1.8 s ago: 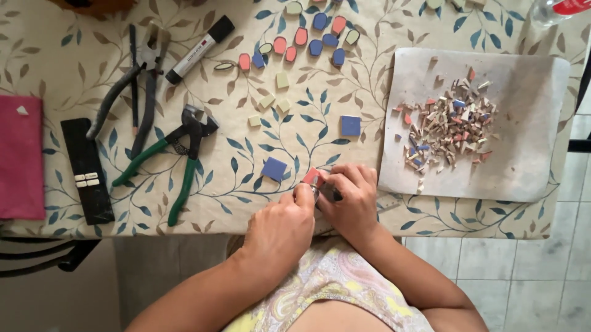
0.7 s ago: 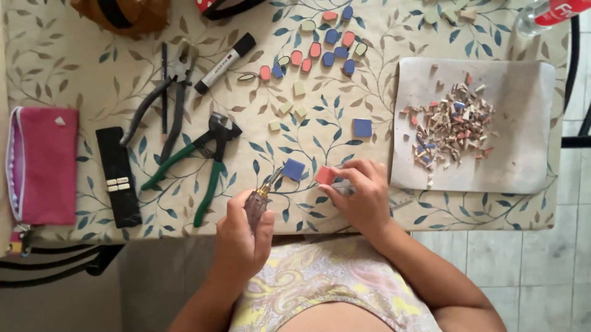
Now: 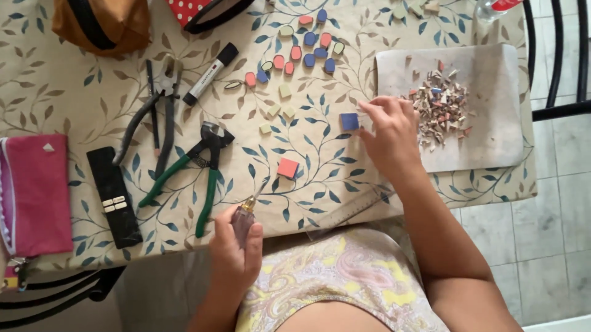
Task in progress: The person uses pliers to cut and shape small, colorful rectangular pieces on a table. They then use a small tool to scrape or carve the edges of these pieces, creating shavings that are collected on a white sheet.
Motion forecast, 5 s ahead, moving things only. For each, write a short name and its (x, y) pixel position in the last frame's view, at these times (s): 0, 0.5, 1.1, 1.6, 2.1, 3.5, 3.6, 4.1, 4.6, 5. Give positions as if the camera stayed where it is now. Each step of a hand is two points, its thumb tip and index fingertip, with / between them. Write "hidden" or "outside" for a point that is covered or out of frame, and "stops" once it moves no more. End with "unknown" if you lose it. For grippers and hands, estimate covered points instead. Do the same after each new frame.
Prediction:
clear-handled glass cutter: (244, 219) (291, 210) (314, 207) (316, 206) (318, 203) stops
blue square tile: (349, 121) (330, 165) (324, 178) stops
left hand: (257, 228)/(244, 211) (297, 221)/(290, 206) (315, 219)/(307, 202) (312, 219)/(307, 202) (316, 216)/(306, 206) (312, 214)/(306, 206) (316, 215)/(308, 204) (314, 215)/(308, 206) (317, 213)/(307, 205) (311, 214)/(307, 206)
right hand: (355, 132)/(359, 105) (329, 176)/(338, 156) (323, 189)/(332, 173) (322, 187)/(332, 175) (322, 186)/(332, 176) (320, 186)/(332, 176) (321, 185)/(332, 177) (322, 185)/(332, 177) (319, 188)/(326, 183) (322, 185)/(323, 184)

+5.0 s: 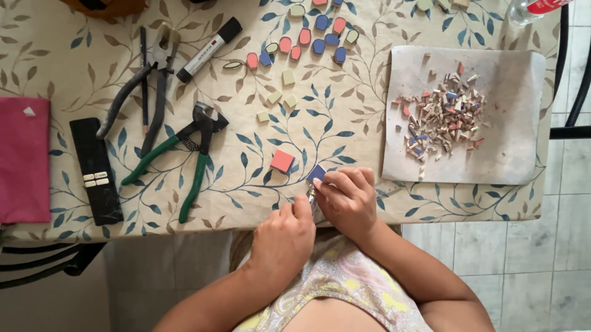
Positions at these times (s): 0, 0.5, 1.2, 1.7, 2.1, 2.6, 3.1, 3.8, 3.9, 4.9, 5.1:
clear-handled glass cutter: (311, 198) (312, 198) (311, 196) (311, 192) (313, 192) (314, 190) (314, 189) (317, 190) (317, 189) (321, 185) (322, 184)
left hand: (301, 212)/(298, 203) (302, 211)/(298, 200) (305, 213)/(297, 202) (297, 211)/(298, 208) (299, 211)/(299, 204) (301, 209)/(301, 206) (305, 206)/(303, 206) (312, 201)/(304, 202) (312, 201)/(305, 203) (320, 196)/(308, 195) (311, 199)/(309, 195)
right hand: (314, 184)/(316, 183) (315, 184)/(326, 170) (315, 183)/(329, 175) (315, 182)/(330, 178) (317, 180)/(331, 180) (317, 180)/(332, 180) (319, 180)/(332, 180) (321, 178)/(333, 181) (322, 176)/(333, 180) (328, 172)/(332, 180) (327, 171)/(331, 179)

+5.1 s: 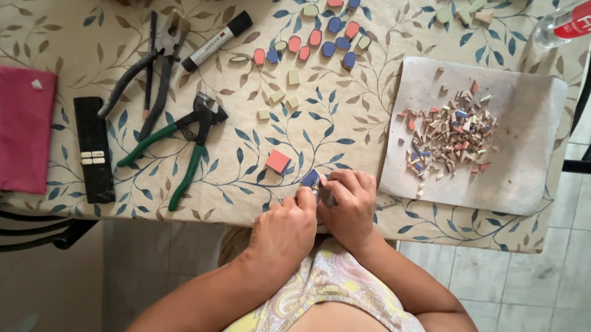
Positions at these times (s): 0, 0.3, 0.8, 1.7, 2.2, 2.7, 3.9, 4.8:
clear-handled glass cutter: (315, 191) (317, 192) (315, 193) (236, 193) (289, 219) (288, 222) (212, 204) (276, 229)
coral red square tile: (277, 161) (277, 161) (277, 161) (277, 161) (277, 161) (277, 161) (278, 165) (305, 185)
blue square tile: (310, 178) (311, 181) (310, 179) (312, 184) (316, 190) (312, 191) (338, 161) (338, 161)
left hand: (302, 205)/(300, 200) (306, 203)/(302, 202) (306, 203)/(300, 200) (239, 196)/(236, 178) (292, 235)/(282, 231) (292, 236)/(283, 232) (223, 215)/(201, 213) (282, 241)/(274, 240)
right hand: (321, 179)/(324, 187) (321, 179)/(324, 188) (320, 185)/(325, 189) (332, 208)/(335, 202) (312, 199)/(326, 184) (309, 198)/(322, 184) (281, 178)/(289, 158) (306, 196)/(314, 184)

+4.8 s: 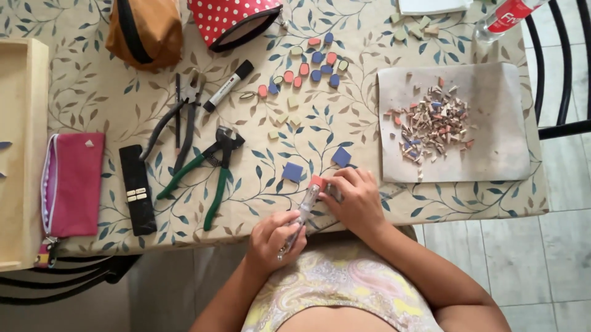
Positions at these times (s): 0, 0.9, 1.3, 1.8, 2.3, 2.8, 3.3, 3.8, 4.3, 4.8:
clear-handled glass cutter: (301, 218) (273, 211) (271, 206) (277, 205) (281, 201) (274, 202) (276, 214) (361, 131) (398, 56) (402, 52)
left hand: (308, 227)/(301, 227) (279, 221)/(268, 220) (279, 214)/(270, 216) (283, 215)/(277, 216) (289, 209)/(281, 209) (282, 210)/(273, 211) (283, 213)/(274, 210) (271, 225)/(262, 191) (275, 220)/(273, 198) (274, 211)/(272, 202)
right hand: (321, 194)/(325, 181) (317, 188)/(327, 174) (294, 181)/(299, 162) (295, 180)/(300, 165) (296, 180)/(300, 165) (295, 179)/(301, 164) (299, 199)/(290, 192) (383, 107)/(380, 113) (414, 60)/(413, 42) (407, 68)/(407, 70)

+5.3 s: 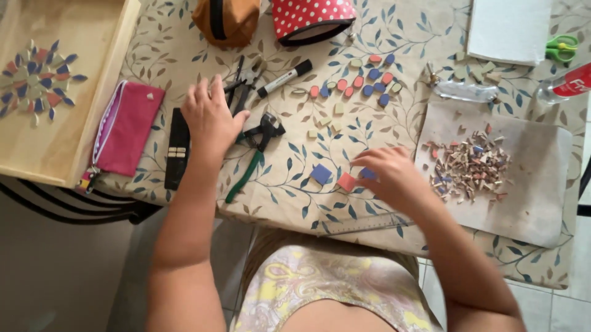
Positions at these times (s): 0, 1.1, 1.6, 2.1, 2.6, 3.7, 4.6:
coral red square tile: (346, 182) (348, 180) (342, 173) (343, 177) (343, 178) (349, 170) (352, 168)
black-handled flat-jaw pliers: (243, 88) (261, 145) (294, 186) (303, 192) (305, 193) (311, 190) (314, 190)
left hand: (246, 119)/(219, 81) (269, 182)/(274, 156) (274, 213)/(286, 187) (279, 214)/(294, 189) (281, 214)/(293, 193) (289, 216)/(298, 205) (296, 212)/(300, 204)
right hand: (354, 183)/(349, 166) (348, 189)/(345, 173) (347, 183)/(345, 165) (343, 185)/(341, 167) (345, 187)/(341, 168) (399, 151)/(350, 143) (397, 147)/(351, 150)

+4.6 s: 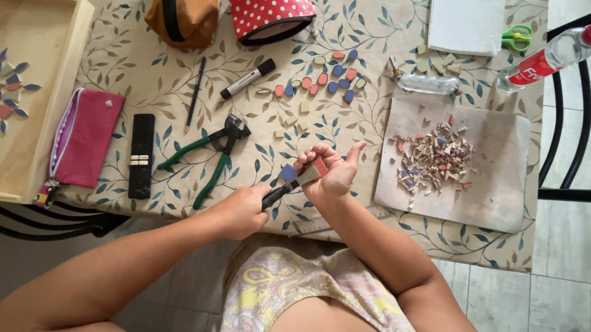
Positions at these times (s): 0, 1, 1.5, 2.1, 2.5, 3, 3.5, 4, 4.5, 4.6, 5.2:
coral red square tile: (319, 167) (321, 166) (338, 147) (328, 138) (321, 132) stops
blue square tile: (287, 173) (287, 173) (287, 173) (287, 173) (287, 173) (291, 179) (304, 190) (309, 196) (314, 197) (316, 198) (323, 179)
black-handled flat-jaw pliers: (282, 191) (283, 191) (269, 197) (233, 204) (217, 202) (241, 209) (261, 210) (270, 211) (274, 211) (275, 211) (284, 199)
left hand: (263, 215)/(268, 206) (259, 213)/(265, 204) (251, 233)/(261, 223) (225, 245)/(253, 219) (213, 245)/(240, 216) (221, 233)/(238, 212) (232, 235)/(246, 211) (238, 234)/(247, 222) (243, 232)/(249, 224) (244, 232)/(250, 223) (262, 226)/(268, 209)
right hand: (362, 144)/(317, 149) (361, 143)/(315, 152) (375, 118)/(340, 128) (304, 111)/(307, 117) (295, 175)/(282, 154) (294, 189)/(290, 170) (306, 197)/(301, 179) (307, 203)/(303, 185) (310, 206)/(307, 188) (311, 206)/(307, 187) (377, 157)/(322, 159)

